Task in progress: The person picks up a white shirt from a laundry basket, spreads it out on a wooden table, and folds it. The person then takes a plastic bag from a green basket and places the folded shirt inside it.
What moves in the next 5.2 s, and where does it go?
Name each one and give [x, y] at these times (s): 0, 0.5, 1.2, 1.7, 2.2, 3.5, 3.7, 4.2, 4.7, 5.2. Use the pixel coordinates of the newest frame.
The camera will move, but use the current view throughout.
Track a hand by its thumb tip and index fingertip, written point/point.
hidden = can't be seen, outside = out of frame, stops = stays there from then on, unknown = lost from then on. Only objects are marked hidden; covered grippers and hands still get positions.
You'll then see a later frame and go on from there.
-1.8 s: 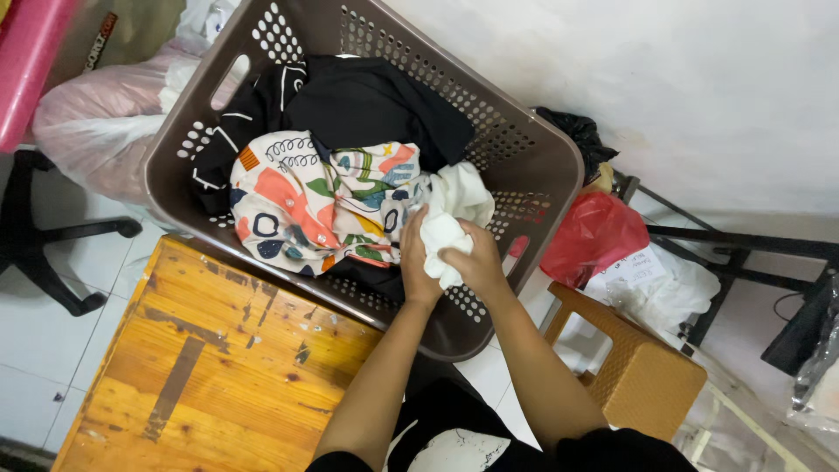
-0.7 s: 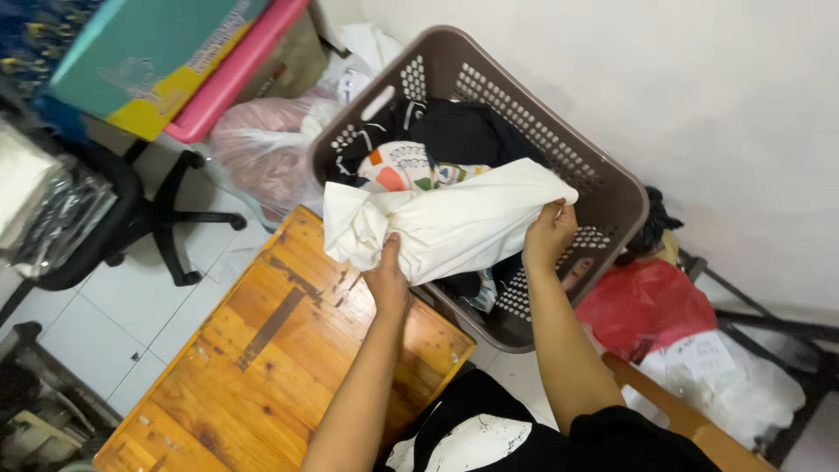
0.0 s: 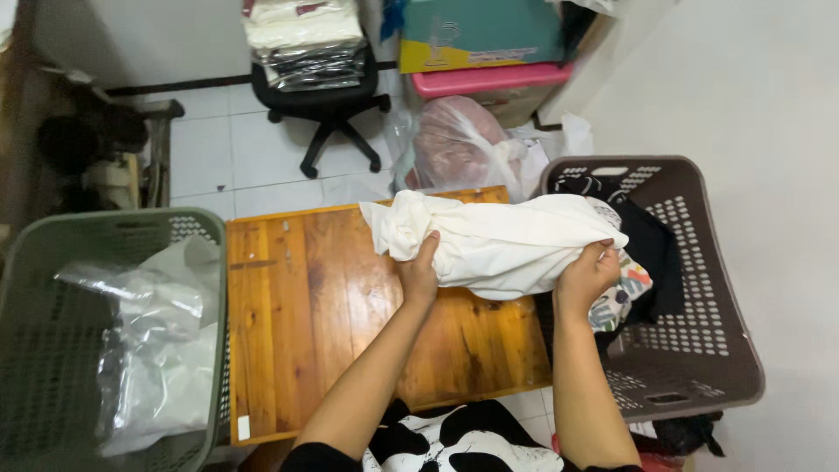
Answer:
white T-shirt: [496, 245] [361, 302] [364, 316] [364, 323] [350, 301] [376, 337] [368, 339] [360, 347] [373, 381] [360, 255]
left hand: [436, 233]/[413, 217] [307, 290]/[294, 290] [292, 322]/[276, 325] [257, 335]/[254, 332] [214, 342]/[220, 349] [265, 322]/[275, 318] [274, 309]/[281, 308] [360, 339]/[351, 314] [308, 443]/[312, 398] [267, 288]/[251, 262]
right hand: [613, 234]/[584, 241] [434, 269]/[436, 286] [463, 288]/[461, 294] [463, 246]/[462, 250] [432, 321]/[434, 317] [474, 273]/[467, 272] [446, 289]/[441, 282] [367, 410]/[345, 395] [444, 414]/[465, 381] [445, 276]/[438, 237]

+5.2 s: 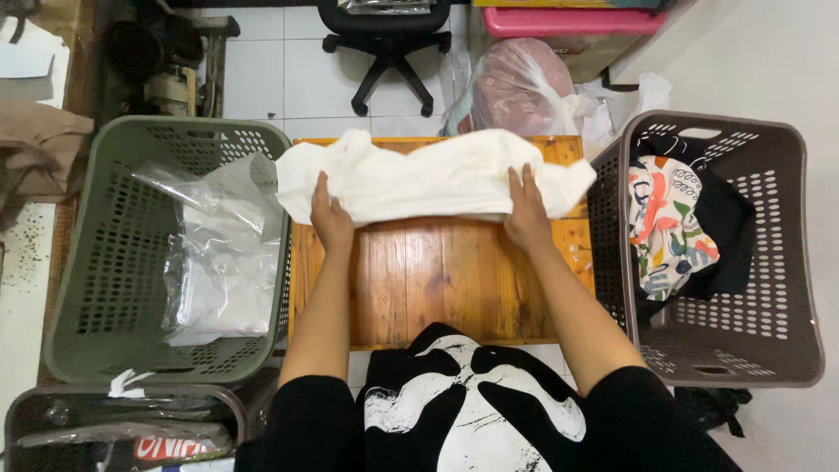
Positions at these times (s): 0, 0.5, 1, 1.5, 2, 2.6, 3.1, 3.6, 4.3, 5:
white T-shirt: [430, 180] [414, 249] [409, 245] [438, 256] [438, 259] [430, 236] [432, 230] [422, 236] [419, 221] [431, 225]
left hand: [333, 202]/[322, 174] [321, 376]/[317, 358] [364, 301]/[340, 278] [375, 339]/[346, 316] [384, 258]/[367, 233] [383, 274]/[371, 245] [371, 218]/[358, 195] [352, 307]/[333, 283] [298, 271]/[291, 270] [302, 279]/[275, 289]
right hand: [515, 211]/[513, 170] [519, 339]/[520, 309] [495, 272]/[500, 241] [533, 332]/[560, 317] [511, 251]/[537, 226] [495, 283]/[510, 251] [497, 221]/[508, 195] [570, 322]/[591, 303] [607, 220]/[600, 225] [606, 292]/[600, 285]

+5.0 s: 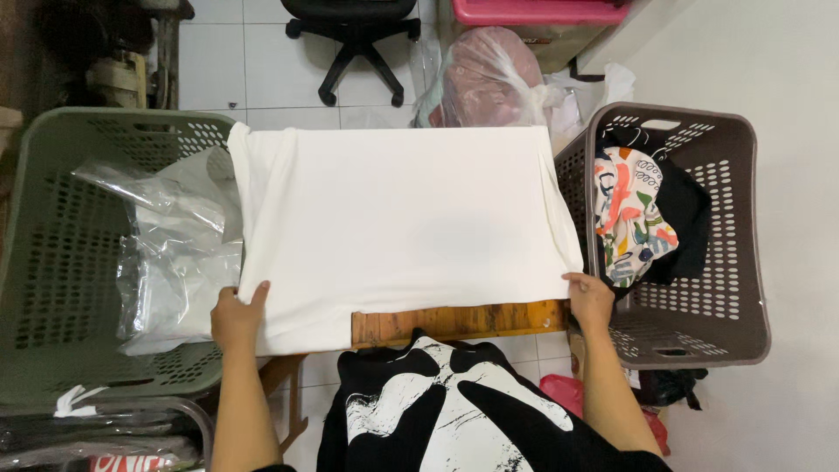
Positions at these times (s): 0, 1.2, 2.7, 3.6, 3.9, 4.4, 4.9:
left hand: [266, 283]/[238, 294] [227, 384]/[229, 394] [351, 289]/[340, 260] [365, 322]/[345, 291] [293, 324]/[259, 305] [302, 330]/[286, 309] [296, 349]/[259, 340]
right hand: [572, 284]/[566, 277] [571, 355]/[583, 349] [522, 136]/[532, 115] [520, 308]/[538, 282] [524, 312]/[547, 288] [510, 298]/[529, 276] [537, 305]/[560, 284]

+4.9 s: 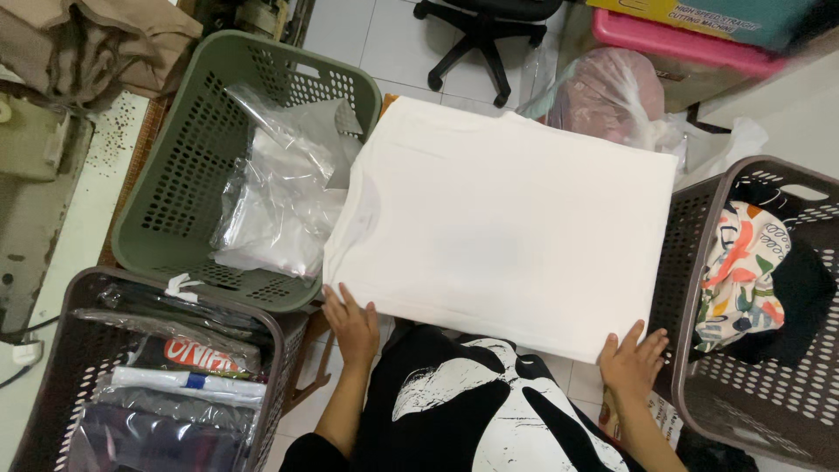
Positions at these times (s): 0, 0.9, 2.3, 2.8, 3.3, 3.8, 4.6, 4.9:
white T-shirt: [505, 226] [502, 230] [504, 225] [499, 228] [500, 223] [485, 223] [491, 235] [491, 235]
left hand: [370, 304]/[339, 285] [349, 288]/[330, 290] [420, 264]/[411, 239] [411, 269]/[400, 241] [396, 282]/[388, 253] [347, 303]/[325, 302] [331, 320]/[329, 315] [309, 317]/[309, 317]
right hand: [616, 336]/[644, 323] [601, 325]/[633, 306] [565, 303]/[587, 281] [559, 305]/[589, 283] [567, 323]/[584, 303] [635, 374]/[623, 362] [636, 398]/[640, 391] [657, 403]/[641, 397]

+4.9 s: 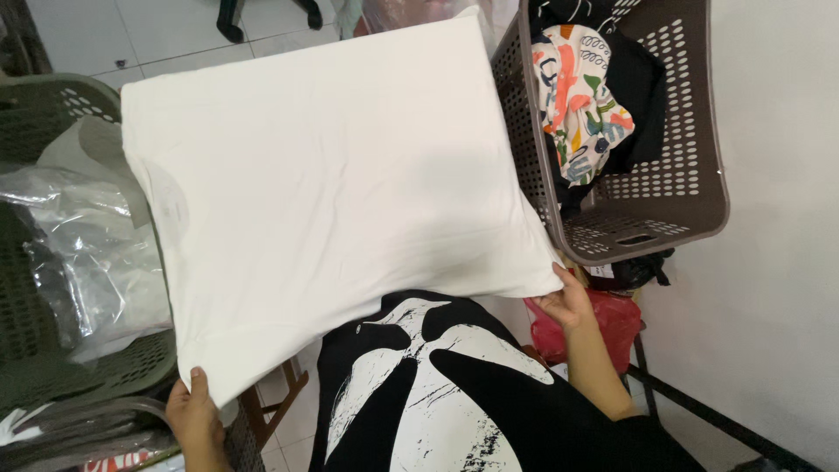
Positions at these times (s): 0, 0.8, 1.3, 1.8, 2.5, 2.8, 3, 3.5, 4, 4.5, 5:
white T-shirt: [334, 190] [333, 189] [284, 186] [153, 137] [325, 170] [334, 172] [326, 174] [331, 179] [326, 188] [320, 162] [334, 145]
left hand: [196, 369]/[202, 367] [146, 357]/[155, 353] [49, 365]/[54, 361] outside [145, 322]/[144, 330] [181, 323]/[174, 336] [193, 339]/[185, 338] [181, 358]/[173, 370] [150, 371]/[161, 368] [88, 259]/[90, 253] [124, 218]/[126, 219]
right hand: [552, 265]/[543, 264] [583, 216]/[585, 214] [499, 144]/[490, 137] outside [531, 204]/[539, 196] [537, 223]/[543, 227] [525, 228]/[523, 231] [539, 240]/[543, 243] [559, 252]/[560, 252] [560, 163]/[555, 154] [525, 116]/[519, 106]

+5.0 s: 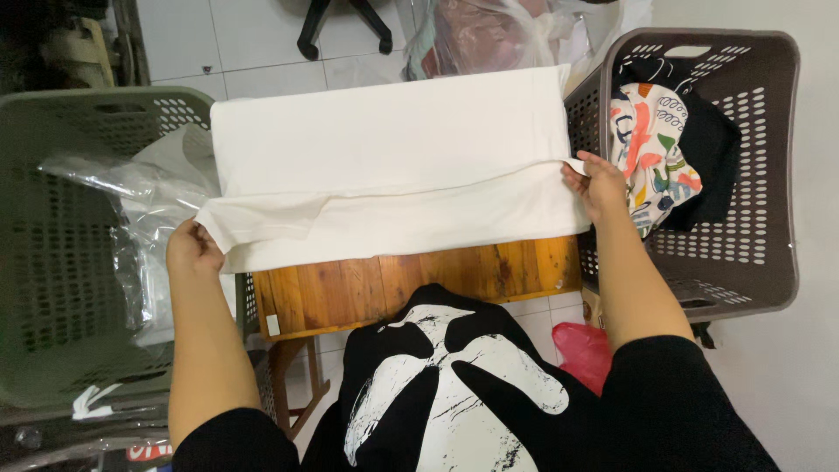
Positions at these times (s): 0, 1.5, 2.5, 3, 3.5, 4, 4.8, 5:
white T-shirt: [396, 173] [398, 174] [376, 183] [378, 180] [396, 181] [416, 174] [457, 179] [440, 180]
left hand: [196, 219]/[198, 220] [226, 268]/[220, 266] [159, 275]/[165, 273] [166, 275]/[176, 287] [225, 251]/[211, 242] [538, 223]/[537, 196] [570, 312]/[581, 302] [560, 318]/[567, 309]
right hand: [586, 165]/[580, 154] [568, 208]/[573, 206] [574, 227]/[579, 224] [564, 240]/[565, 242] [563, 269]/[569, 265] [570, 268]/[562, 275] [580, 260]/[588, 245] [573, 261]/[581, 261]

